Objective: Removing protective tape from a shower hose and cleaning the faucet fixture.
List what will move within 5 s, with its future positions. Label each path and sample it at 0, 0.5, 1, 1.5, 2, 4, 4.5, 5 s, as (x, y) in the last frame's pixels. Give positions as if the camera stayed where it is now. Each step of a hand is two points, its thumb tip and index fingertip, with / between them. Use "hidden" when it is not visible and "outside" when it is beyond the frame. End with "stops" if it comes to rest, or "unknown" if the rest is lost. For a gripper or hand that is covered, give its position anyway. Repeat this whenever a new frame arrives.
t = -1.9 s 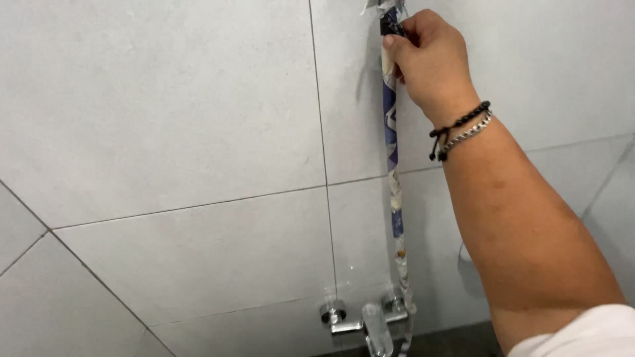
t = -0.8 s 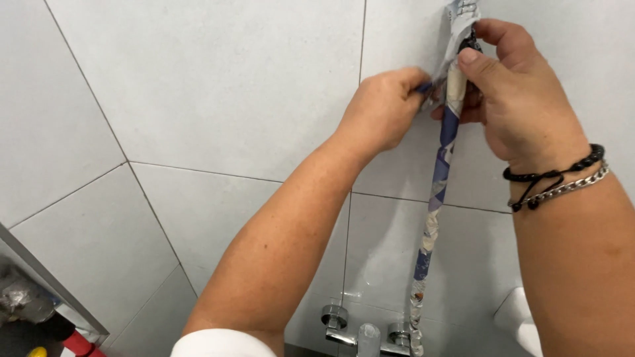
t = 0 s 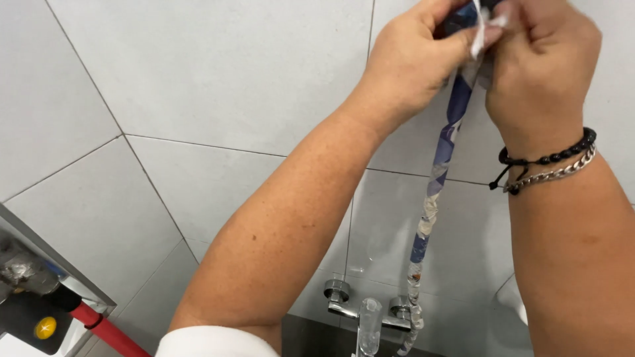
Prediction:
shower hose wrapped in blue and white paper: (433, 198) (396, 193) (413, 205) (429, 205) (428, 213) (464, 225) (465, 222) (456, 220)
wad of torn protective paper and tape: (471, 25) (384, 31) (413, 54) (403, 44) (451, 49) hidden hidden (455, 98)
scrap of black and grey wrapping: (511, 32) (500, 70) (459, 94) (479, 85) (474, 96) (508, 93) hidden hidden
left hand: (487, 26)/(478, 34) (416, 24)/(422, 31) (426, 49)/(436, 49) (416, 57)/(434, 51) (446, 46)/(438, 59) unknown
right hand: (509, 17)/(490, 38) (515, 39)/(494, 43) (444, 91)/(440, 70) (454, 87)/(462, 68) (435, 93)/(459, 77) (486, 96)/(479, 82) (490, 90)/(480, 74) (503, 76)/(480, 74)

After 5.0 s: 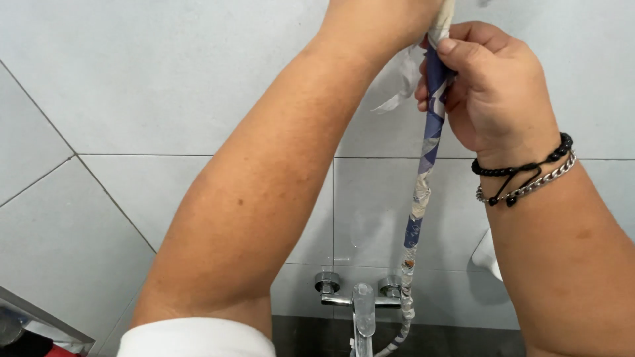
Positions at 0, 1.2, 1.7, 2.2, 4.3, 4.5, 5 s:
shower hose wrapped in blue and white paper: (423, 188) (458, 183) (444, 184) (425, 190) (389, 181) (403, 177) (405, 179)
wad of torn protective paper and tape: (405, 69) (409, 67) (455, 48) hidden (407, 37) stops
scrap of black and grey wrapping: hidden hidden hidden hidden (463, 36) (454, 39) (441, 70)
left hand: outside/(436, 7) (398, 74)/(408, 60) (445, 16)/(439, 29) unknown
right hand: (449, 41)/(428, 41) (507, 9)/(498, 38) (483, 15)/(470, 42) (458, 19)/(452, 44) outside/(470, 14) (462, 9)/(442, 29) (430, 25)/(432, 42)

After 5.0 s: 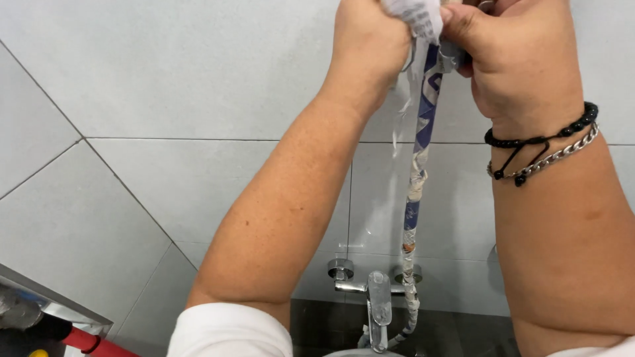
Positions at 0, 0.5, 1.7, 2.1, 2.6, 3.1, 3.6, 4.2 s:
wad of torn protective paper and tape: (417, 18) (415, 36) hidden (398, 48) (411, 34) (402, 39) (410, 47) (406, 39)
left hand: (425, 9)/(426, 8) outside/(412, 18) unknown
right hand: (438, 5)/(442, 24) (441, 17)/(445, 24) (440, 13)/(430, 29) (455, 25)/(444, 39) (424, 12)/(430, 44) (447, 33)/(442, 55) (418, 35)/(413, 42) (419, 34)/(419, 37)

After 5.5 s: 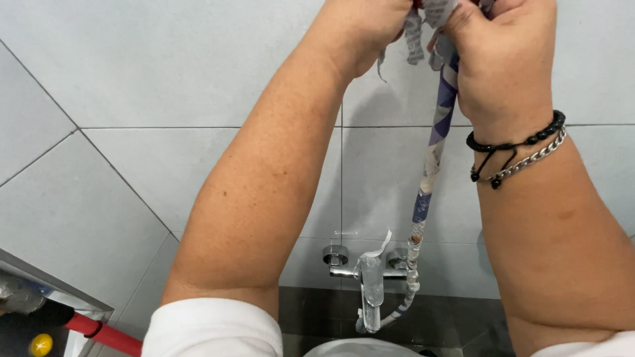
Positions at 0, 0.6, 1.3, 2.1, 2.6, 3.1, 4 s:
shower hose wrapped in blue and white paper: (430, 174) (446, 184) (436, 176) (428, 182) (428, 179) (420, 175) (428, 174)
wad of torn protective paper and tape: (422, 22) (411, 38) (434, 14) (502, 2) (408, 51) (421, 74) (417, 58)
scrap of black and grey wrapping: hidden (488, 57) (461, 51) (456, 87) (444, 97) stops
left hand: outside/(421, 12) (429, 5)/(426, 25) outside/(437, 10) outside outside/(402, 28) outside/(420, 36) outside/(413, 26)
right hand: outside/(438, 17) outside/(465, 20) outside/(456, 20) (464, 9)/(402, 42) (439, 44)/(423, 12) (420, 30)/(434, 16) (424, 31)/(439, 9)

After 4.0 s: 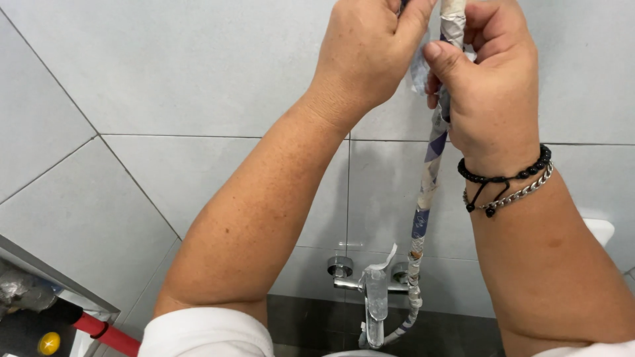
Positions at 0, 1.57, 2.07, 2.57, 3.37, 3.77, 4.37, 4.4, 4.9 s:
shower hose wrapped in blue and white paper: (428, 184) (443, 180) (442, 186) (452, 189) (424, 178) (424, 166) (448, 178) (444, 177) (399, 171)
wad of torn protective paper and tape: (420, 64) (397, 78) hidden hidden (429, 83) (439, 86) (453, 92) (451, 90) (386, 54)
scrap of black and grey wrapping: (443, 109) (464, 88) (466, 94) (502, 89) (503, 54) (525, 67) (564, 89) (550, 94) (444, 115)
left hand: outside/(416, 32) (420, 0)/(406, 19) unknown
right hand: (426, 38)/(442, 15) (440, 20)/(447, 10) (437, 23)/(436, 30) (496, 4)/(458, 34) outside unknown

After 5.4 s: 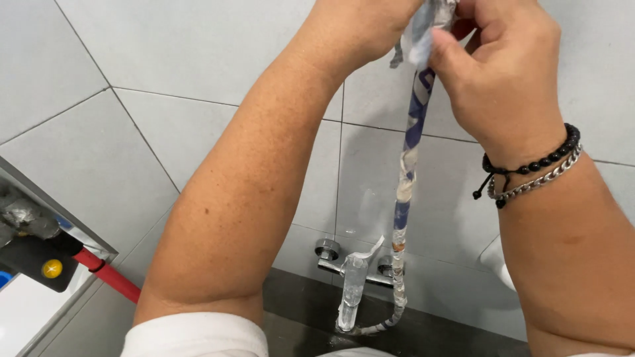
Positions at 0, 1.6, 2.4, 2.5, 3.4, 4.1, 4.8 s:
shower hose wrapped in blue and white paper: (408, 174) (410, 209) (429, 210) (439, 221) (501, 255) (489, 231) (448, 226)
wad of torn protective paper and tape: (419, 38) (458, 79) (475, 92) (480, 97) (511, 129) (499, 131) (444, 196)
scrap of black and grey wrapping: hidden hidden (474, 165) hidden hidden (541, 205) (473, 250)
left hand: outside/(416, 14) (479, 20)/(467, 53) (493, 32)/(494, 58) (507, 48)/(493, 78) (544, 78)/(529, 96) (540, 83)/(514, 120) (460, 148)/(462, 160)
right hand: (430, 31)/(441, 25) (535, 33)/(546, 57) (494, 82)/(501, 82) (486, 99)/(492, 64) (610, 99)/(551, 130) (571, 117)/(567, 112) (490, 180)/(468, 184)

